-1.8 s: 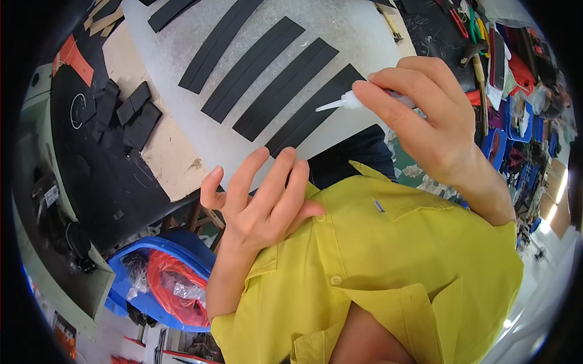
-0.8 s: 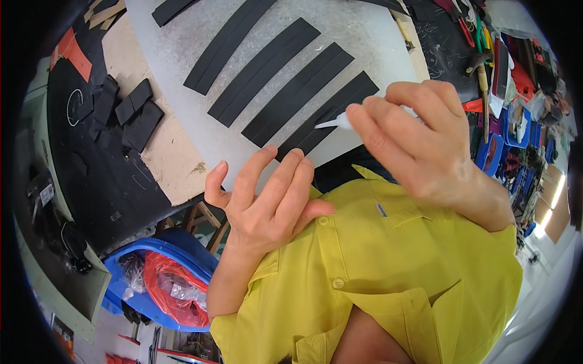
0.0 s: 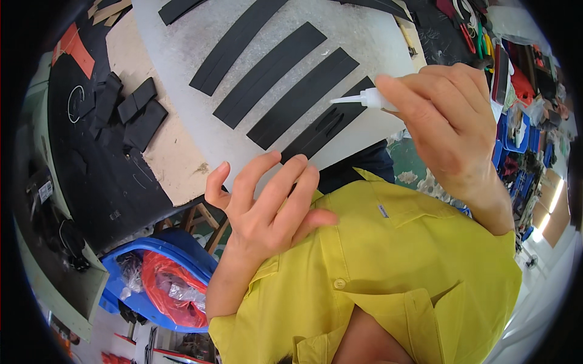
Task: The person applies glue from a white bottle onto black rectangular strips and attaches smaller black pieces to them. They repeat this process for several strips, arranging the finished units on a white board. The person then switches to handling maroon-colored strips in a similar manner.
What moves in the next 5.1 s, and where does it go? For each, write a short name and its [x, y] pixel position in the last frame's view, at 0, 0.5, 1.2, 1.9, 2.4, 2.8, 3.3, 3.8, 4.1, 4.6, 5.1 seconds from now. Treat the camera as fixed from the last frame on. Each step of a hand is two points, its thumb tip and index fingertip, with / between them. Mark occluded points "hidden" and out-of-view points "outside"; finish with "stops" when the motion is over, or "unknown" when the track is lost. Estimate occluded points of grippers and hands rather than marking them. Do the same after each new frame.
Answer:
white glue bottle: [377, 98] [355, 79] [319, 56] [266, 30] outside hidden hidden hidden hidden hidden hidden
black rectangular strip: [328, 122] [328, 122] [328, 122] [328, 122] [328, 122] [328, 122] [328, 122] [338, 132] [335, 136] stops
left hand: [342, 215]/[302, 169] [331, 192]/[281, 139] [311, 169]/[254, 119] [282, 131]/[222, 89] [278, 126]/[224, 91] [250, 158]/[233, 145] [296, 168]/[281, 152] [297, 167]/[291, 159] [322, 154]/[321, 149] [310, 160]/[323, 139] [325, 169]/[318, 140]
right hand: [408, 120]/[384, 86] [380, 110]/[359, 71] [350, 87]/[320, 51] [306, 42]/[275, 15] outside outside [377, 23]/[374, 1] [378, 119]/[374, 111] [358, 145]/[353, 129] [368, 149]/[347, 127] [367, 153]/[347, 128]

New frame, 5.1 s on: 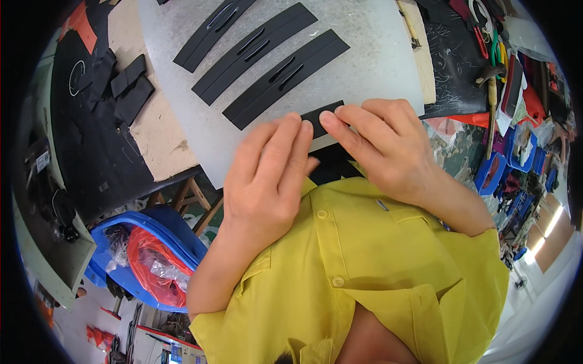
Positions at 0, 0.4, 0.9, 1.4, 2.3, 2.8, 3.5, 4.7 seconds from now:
black rectangular strip: [285, 77] [285, 77] [294, 80] [295, 79] [297, 82] [297, 87] [279, 81] [279, 81]
left hand: [307, 158]/[301, 127] [322, 162]/[299, 135] [245, 123]/[240, 116] [284, 102]/[273, 92] [277, 118]/[285, 87] [283, 125]/[279, 100] [230, 96]/[216, 83] [244, 98]/[251, 59]
right hand: [355, 146]/[334, 117] [363, 124]/[343, 108] [339, 58]/[323, 40] [333, 85]/[311, 67] [346, 110]/[314, 72] [329, 112]/[314, 84] [316, 36]/[310, 22] [324, 77]/[281, 44]

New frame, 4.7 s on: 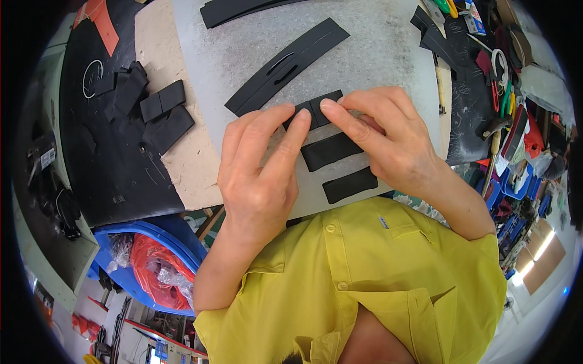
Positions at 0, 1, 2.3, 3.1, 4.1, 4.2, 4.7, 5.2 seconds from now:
black rectangular strip: hidden hidden hidden hidden hidden hidden [279, 64] [330, 148]
black rectangular strip: hidden hidden hidden hidden hidden hidden [280, 62] [327, 143]
pile of folded black pieces: [148, 107] [148, 107] [148, 107] [148, 107] [151, 112] [131, 115] [126, 89] [126, 89]
left hand: [288, 146]/[303, 115] [246, 112]/[237, 87] [263, 104]/[275, 69] [253, 122]/[274, 82] [145, 166]/[112, 164] [162, 165]/[121, 157] [153, 104]/[146, 69] [273, 103]/[273, 83]
right hand: [361, 137]/[333, 104] [336, 40]/[326, 28] [344, 89]/[300, 58] [333, 95]/[310, 64] [210, 159]/[155, 114] [154, 135]/[113, 103] [331, 60]/[313, 44] [374, 138]/[356, 121]

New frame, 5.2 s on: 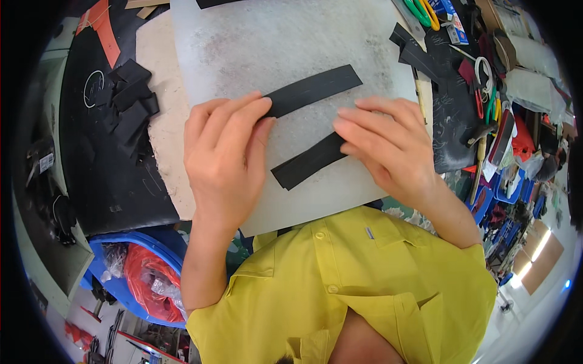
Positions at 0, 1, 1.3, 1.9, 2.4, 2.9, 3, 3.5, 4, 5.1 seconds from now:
white glue bottle: outside outside outside outside outside [408, 29] [411, 37] [390, 181] [359, 184] [350, 154]
black rectangular strip: [314, 161] [351, 177] stops
black rectangular strip: [312, 157] [320, 153] [326, 151] stops
black rectangular strip: [312, 89] [296, 110] stops
black rectangular strip: hidden hidden hidden [252, 24] [271, 80] stops
thick stack of black strips: outside outside outside outside [228, 31] stops
left hand: [262, 121]/[262, 102] [228, 26]/outside [219, 16]/outside [211, 47]/[214, 22] [279, 121]/[270, 76] [330, 242]/[314, 180] [326, 244]/[309, 188] [325, 255]/[302, 210] [328, 255]/[304, 211] [327, 231]/[294, 178]
right hand: [356, 152]/[339, 136] [361, 148]/[357, 133] [334, 86]/[326, 68] [288, 21]/[289, 17] [390, 4]/outside [393, 8]/outside [418, 32]/[412, 21] [402, 187]/[403, 174] [379, 204]/[373, 183] [377, 183]/[367, 155]

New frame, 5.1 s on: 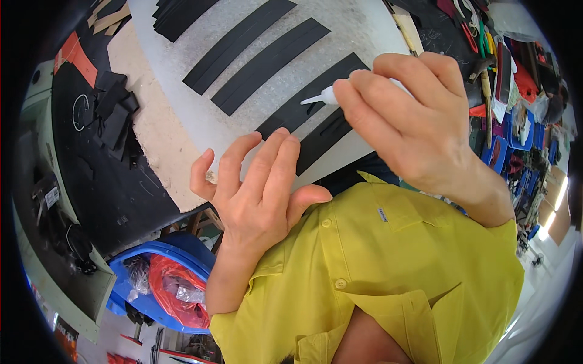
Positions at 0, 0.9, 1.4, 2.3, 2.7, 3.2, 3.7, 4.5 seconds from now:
white glue bottle: [337, 94] [352, 51] [311, 41] [247, 24] [363, 62] [358, 127] [392, 102] outside
left hand: [333, 188]/[286, 138] [324, 195]/[277, 139] [298, 145]/[247, 110] [272, 114]/[223, 84] [300, 179]/[270, 141] [341, 199]/[307, 169] [339, 199]/[304, 170] [289, 168]/[284, 161]
right hand: [377, 122]/[355, 88] [387, 77]/[359, 42] [346, 74]/[319, 39] [289, 40]/[260, 13] [402, 80]/[372, 54] [390, 152]/[374, 122] [422, 122]/[401, 96] outside

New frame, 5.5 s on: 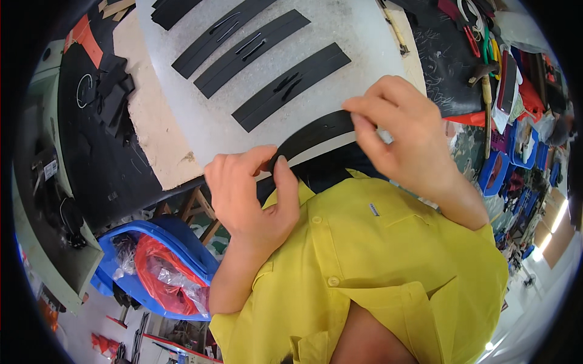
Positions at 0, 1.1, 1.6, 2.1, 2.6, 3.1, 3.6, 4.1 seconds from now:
black rectangular strip: [290, 86] [290, 86] [291, 84] [294, 95] [300, 92] [300, 92] [299, 93] [294, 92]
left hand: [282, 158]/[276, 156] [300, 159]/[303, 136] [269, 136]/[256, 113] [270, 116]/[259, 106] [274, 124]/[288, 94] [276, 121]/[291, 92] [261, 125]/[273, 97] [220, 97]/[209, 86]
right hand: [359, 118]/[349, 107] [347, 154]/[326, 124] [353, 76]/[329, 55] [336, 81]/[321, 64] [346, 112]/[312, 82] [344, 119]/[313, 84] [338, 107]/[317, 87] [313, 34]/[295, 23]

